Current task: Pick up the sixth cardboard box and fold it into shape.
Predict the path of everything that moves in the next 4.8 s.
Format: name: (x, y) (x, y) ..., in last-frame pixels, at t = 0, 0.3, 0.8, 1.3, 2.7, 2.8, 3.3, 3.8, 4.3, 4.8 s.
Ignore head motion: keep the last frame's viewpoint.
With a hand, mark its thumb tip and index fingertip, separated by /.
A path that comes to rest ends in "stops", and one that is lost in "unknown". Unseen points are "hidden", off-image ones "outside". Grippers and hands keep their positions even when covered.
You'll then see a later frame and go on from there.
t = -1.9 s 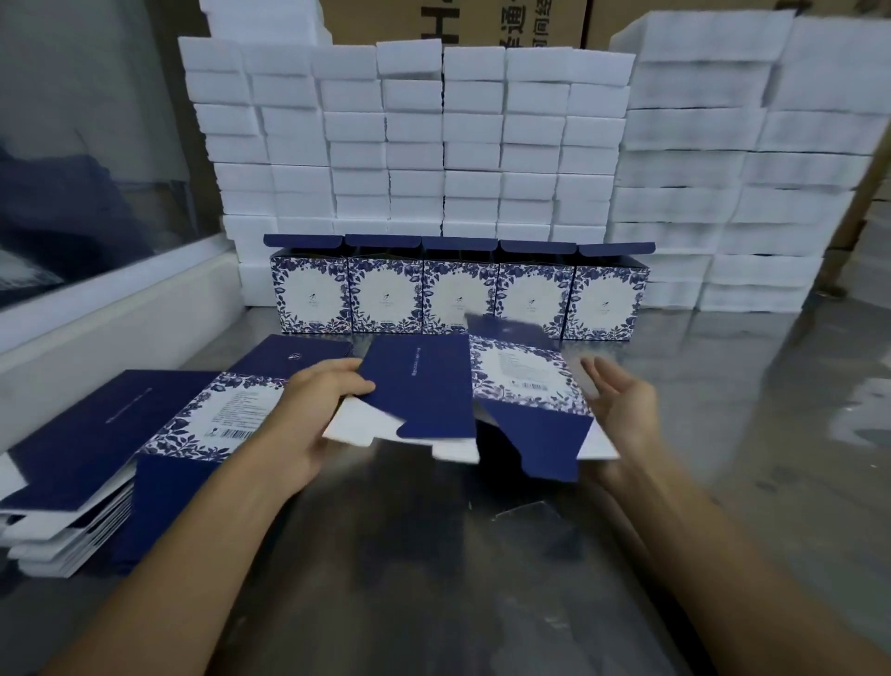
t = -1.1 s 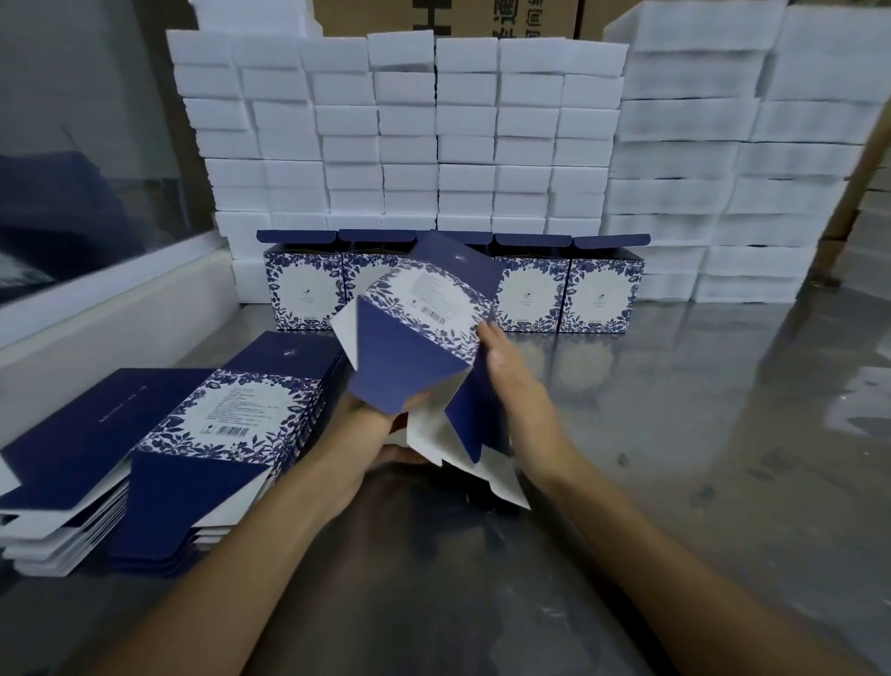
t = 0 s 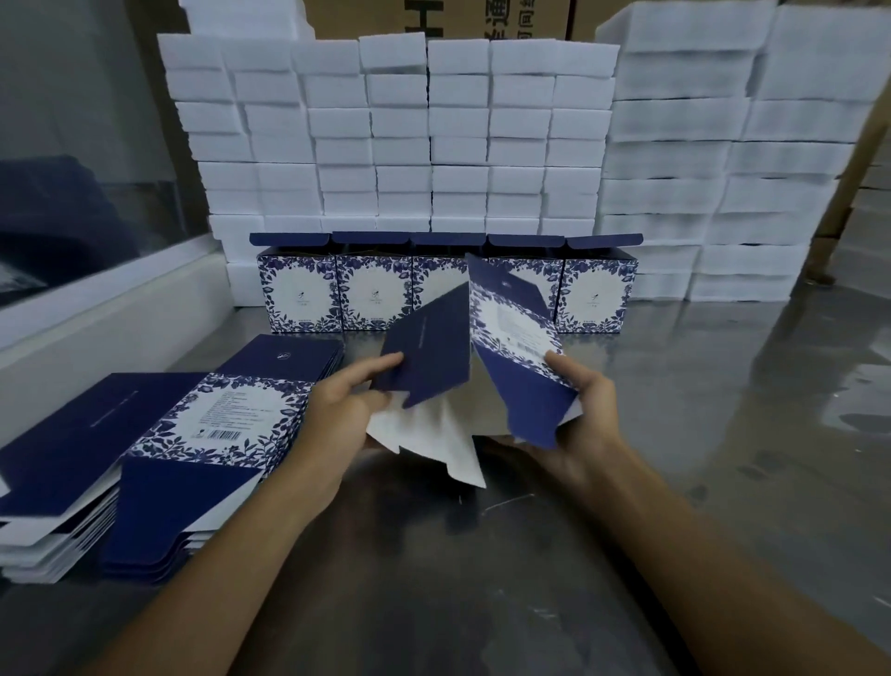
navy floral cardboard box: (471, 365) (479, 378) (446, 368) (441, 362) (426, 341) (415, 339) (431, 324) (432, 336) (434, 345) (445, 360)
left hand: (386, 398)/(405, 352) (401, 402)/(396, 369) (400, 371)/(406, 361) (355, 344)/(369, 350) (381, 353)/(365, 406) (372, 351)/(361, 403) (424, 390)/(440, 412) (419, 393)/(428, 422) (412, 397)/(414, 439) (408, 397)/(388, 424)
right hand: (539, 359)/(517, 351) (575, 340)/(523, 339) (481, 365)/(486, 320) (544, 334)/(539, 333) (491, 363)/(508, 368) (483, 363)/(499, 363) (438, 386)/(454, 436) (475, 361)/(477, 414) (513, 348)/(509, 396) (507, 360)/(519, 359)

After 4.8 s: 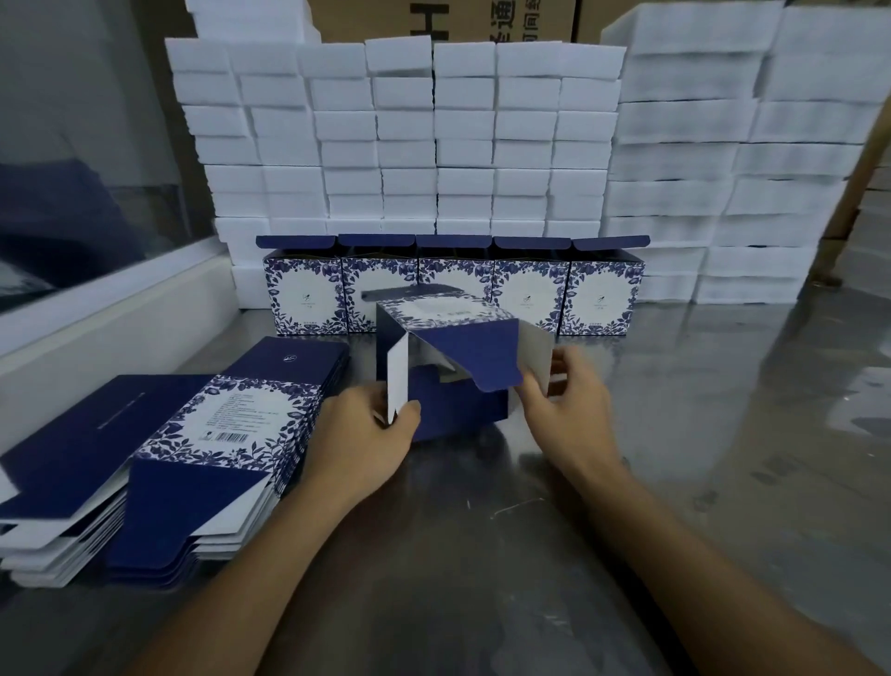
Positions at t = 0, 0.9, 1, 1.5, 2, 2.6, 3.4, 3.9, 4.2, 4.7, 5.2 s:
navy floral cardboard box: (452, 362) (433, 362) (433, 365) (438, 369) (436, 371) (434, 369) (453, 373) (452, 382) (454, 381) (458, 378) (462, 374)
left hand: (415, 400)/(396, 427) (408, 357)/(395, 350) (409, 351)/(394, 354) (408, 351)/(398, 365) (403, 352)/(400, 351) (397, 353)/(396, 348) (393, 352)/(423, 340) (415, 364)/(380, 375) (401, 361)/(386, 398) (425, 398)/(383, 439) (423, 427)/(391, 462)
right hand: (515, 362)/(527, 362) (497, 357)/(494, 342) (487, 360)/(492, 347) (498, 356)/(497, 367) (491, 364)/(493, 373) (473, 404)/(485, 397) (493, 350)/(495, 352) (492, 348)/(513, 372) (494, 347)/(515, 373) (501, 346)/(523, 370) (506, 343)/(521, 366)

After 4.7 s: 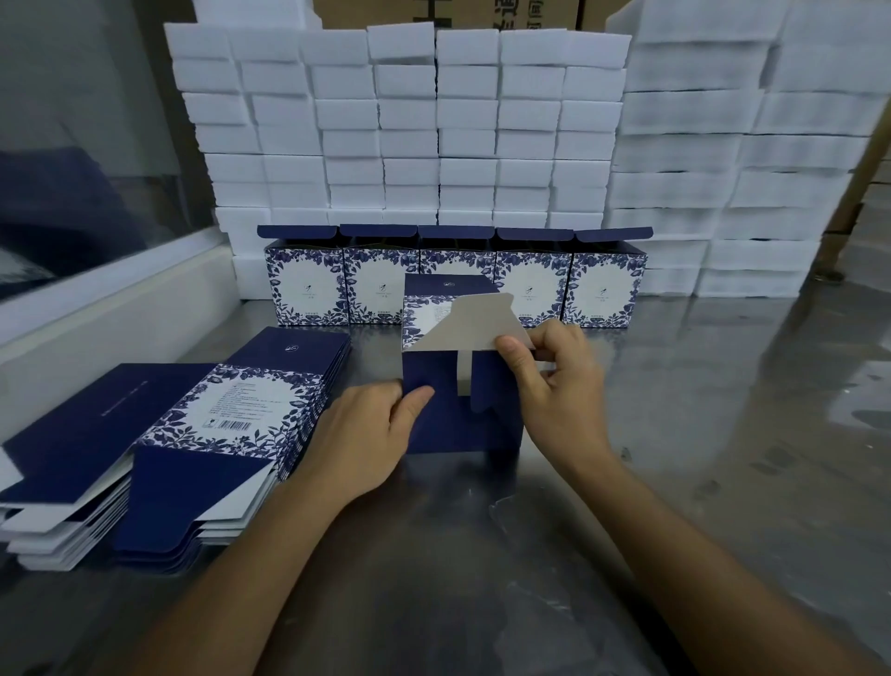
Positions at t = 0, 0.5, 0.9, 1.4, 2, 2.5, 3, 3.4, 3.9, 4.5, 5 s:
navy floral cardboard box: (461, 368) (465, 364) (463, 359) (446, 361) (448, 359) (453, 359) (442, 357) (441, 368) (431, 344) (435, 328) (453, 343)
left hand: (428, 388)/(385, 428) (426, 417)/(394, 451) (407, 366)/(410, 367) (409, 356)/(408, 338) (413, 353)/(412, 345) (438, 394)/(410, 331) (439, 405)/(388, 315) (431, 398)/(385, 330) (438, 383)/(375, 333) (427, 365)/(357, 317) (434, 386)/(394, 374)
right hand: (504, 336)/(526, 360) (509, 333)/(524, 356) (518, 333)/(510, 341) (482, 350)/(480, 344) (460, 352)/(462, 343) (486, 350)/(486, 334) (465, 380)/(486, 320) (452, 395)/(491, 336) (481, 347)/(488, 339) (466, 368)/(489, 354) (508, 340)/(480, 353)

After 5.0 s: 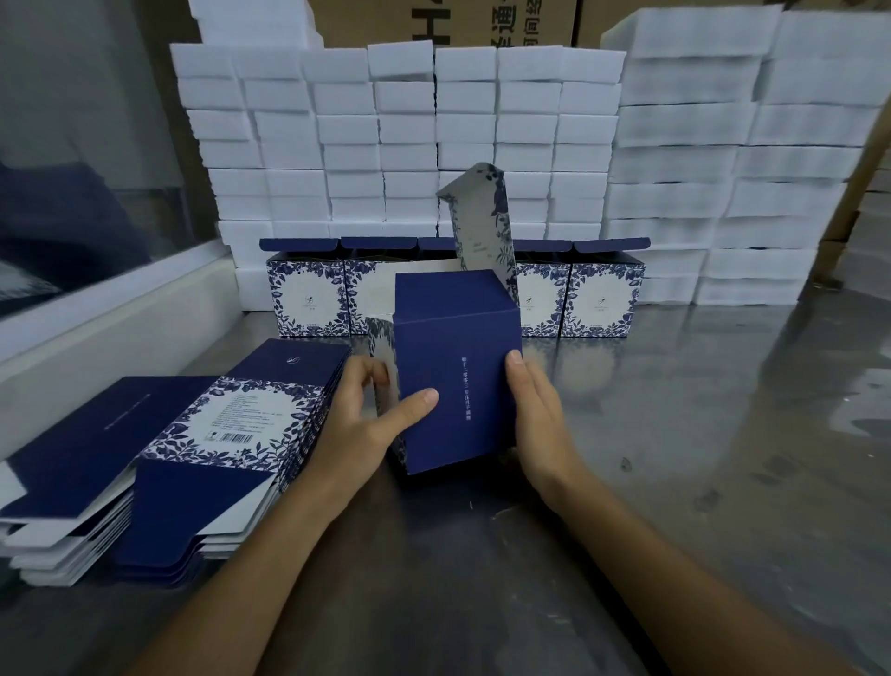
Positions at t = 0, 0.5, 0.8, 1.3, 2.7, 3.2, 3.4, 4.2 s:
navy floral cardboard box: (452, 355) (446, 333) (464, 353) (460, 357) (455, 344) (426, 353) (425, 359) (433, 353)
left hand: (433, 398)/(394, 386) (446, 430)/(382, 339) (454, 442)/(402, 332) (453, 444)/(403, 337) (380, 336)/(406, 357) (337, 325)/(354, 332) (340, 330)/(342, 360) (380, 372)/(365, 415)
right hand: (507, 352)/(479, 364) (523, 344)/(514, 374) (536, 350)/(542, 395) (509, 361)/(524, 411) (541, 331)/(506, 336) (524, 331)/(486, 349) (517, 332)/(481, 347) (487, 333)/(494, 314)

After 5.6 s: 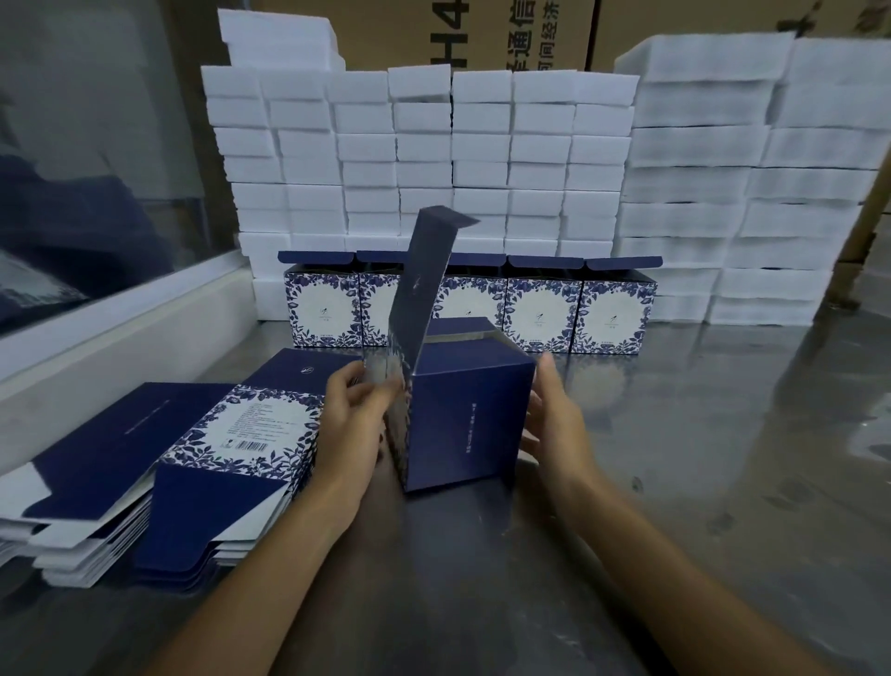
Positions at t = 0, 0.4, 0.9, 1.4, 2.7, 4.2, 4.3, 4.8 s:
left hand: (394, 372)/(374, 357) (408, 367)/(390, 346) (410, 362)/(405, 326) (434, 382)/(440, 355) (418, 379)/(422, 351) (400, 358)/(382, 301) (406, 356)/(397, 309) (423, 382)/(431, 352)
right hand: (533, 351)/(490, 367) (531, 356)/(537, 351) (527, 353)/(541, 319) (461, 380)/(455, 361) (556, 353)/(532, 356) (553, 349)/(543, 302) (542, 347)/(524, 314) (479, 376)/(480, 362)

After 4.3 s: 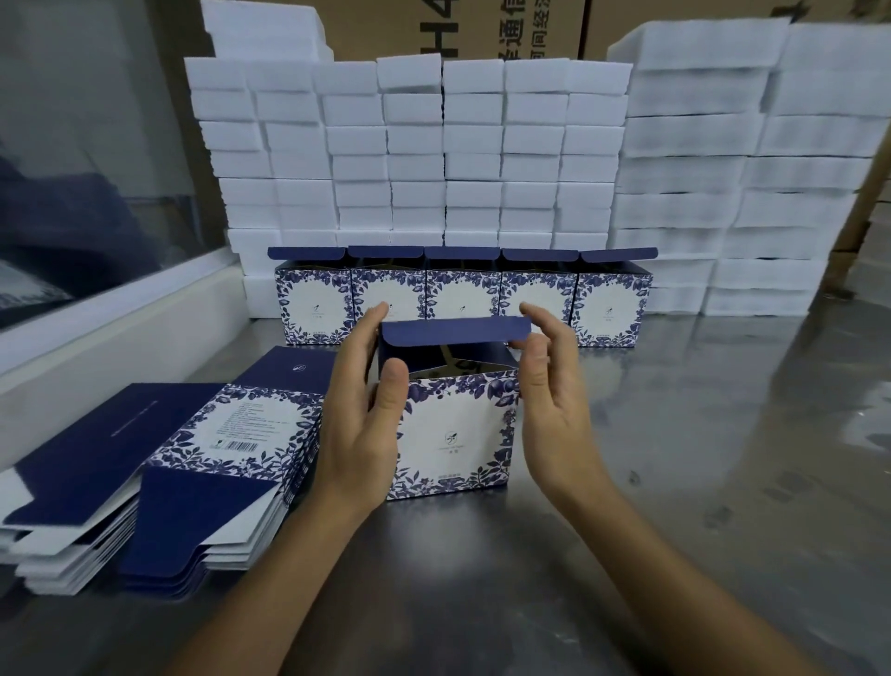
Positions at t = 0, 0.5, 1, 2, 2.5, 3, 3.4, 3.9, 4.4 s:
navy floral cardboard box: (452, 411) (455, 404) (455, 403) (460, 401) (425, 390) (388, 380) (363, 250) (316, 177) (312, 221)
left hand: (396, 352)/(387, 304) (415, 378)/(424, 347) (419, 376)/(427, 356) (405, 371)/(416, 351) (426, 387)/(384, 329) (452, 420)/(361, 336) (424, 297)/(316, 213) (357, 203)/(286, 129) (344, 234)/(276, 171)
right hand: (536, 341)/(518, 307) (472, 372)/(473, 358) (464, 373)/(459, 361) (511, 365)/(506, 352) (494, 380)/(483, 351) (464, 408)/(457, 431) (484, 398)/(481, 416) (479, 369)/(478, 385) (479, 366)/(478, 378)

